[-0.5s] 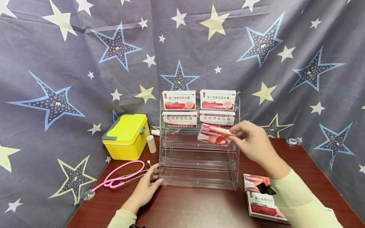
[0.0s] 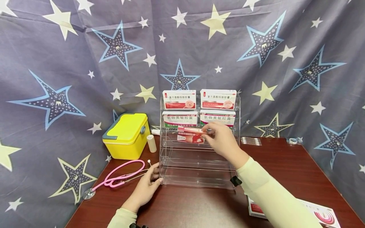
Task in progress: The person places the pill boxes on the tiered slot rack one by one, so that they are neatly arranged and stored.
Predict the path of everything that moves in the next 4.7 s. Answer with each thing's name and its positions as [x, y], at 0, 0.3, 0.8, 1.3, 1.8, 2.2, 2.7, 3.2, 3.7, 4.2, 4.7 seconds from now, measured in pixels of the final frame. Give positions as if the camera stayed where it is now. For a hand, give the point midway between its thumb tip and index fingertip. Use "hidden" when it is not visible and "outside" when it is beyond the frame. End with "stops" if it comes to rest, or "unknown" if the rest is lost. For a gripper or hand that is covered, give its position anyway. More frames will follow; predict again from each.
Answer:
red-pink pill box: [191, 136] [185, 137] [180, 138] stops
right hand: [198, 134] [191, 134] [185, 135] [185, 135] [186, 135] [216, 138] [259, 155] [264, 169] [264, 178] [264, 183] [266, 180]

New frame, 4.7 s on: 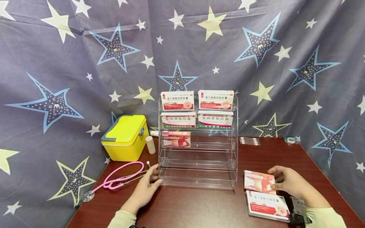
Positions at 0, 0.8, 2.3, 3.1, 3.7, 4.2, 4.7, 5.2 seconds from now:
red-pink pill box: [260, 182] [265, 168] [213, 134] [212, 139] stops
right hand: [264, 180] [272, 165] [222, 130] [220, 135] [220, 136] [239, 141] [296, 182] [306, 198]

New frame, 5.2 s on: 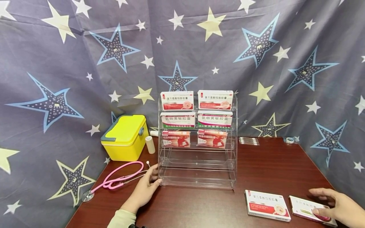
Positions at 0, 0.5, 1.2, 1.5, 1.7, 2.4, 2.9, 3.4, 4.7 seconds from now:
white pill box with pink rings: [312, 211] [313, 211] [310, 207] [309, 206] [310, 205] [309, 201] [307, 186] [256, 151] [178, 157]
right hand: [305, 198] [306, 206] [304, 201] [303, 201] [304, 200] [307, 194] [309, 182] [261, 152] [182, 155]

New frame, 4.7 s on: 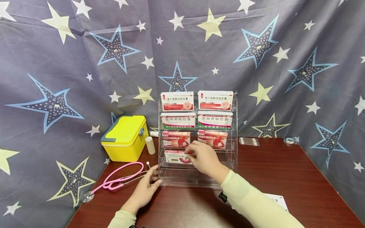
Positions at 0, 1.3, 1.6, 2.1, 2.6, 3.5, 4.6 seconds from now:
white pill box with red band: [276, 202] [276, 202] [276, 202] [276, 202] [276, 202] [269, 204] [269, 199]
right hand: [182, 155] [180, 158] [183, 157] [233, 169] [268, 190] [271, 198] [273, 192]

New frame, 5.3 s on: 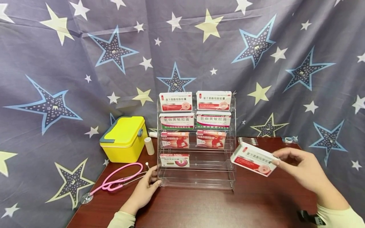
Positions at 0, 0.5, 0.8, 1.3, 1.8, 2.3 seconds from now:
white pill box with red band: [254, 159] [218, 146] [213, 152] [213, 157] stops
right hand: [268, 159] [231, 147] [225, 151] [222, 154] stops

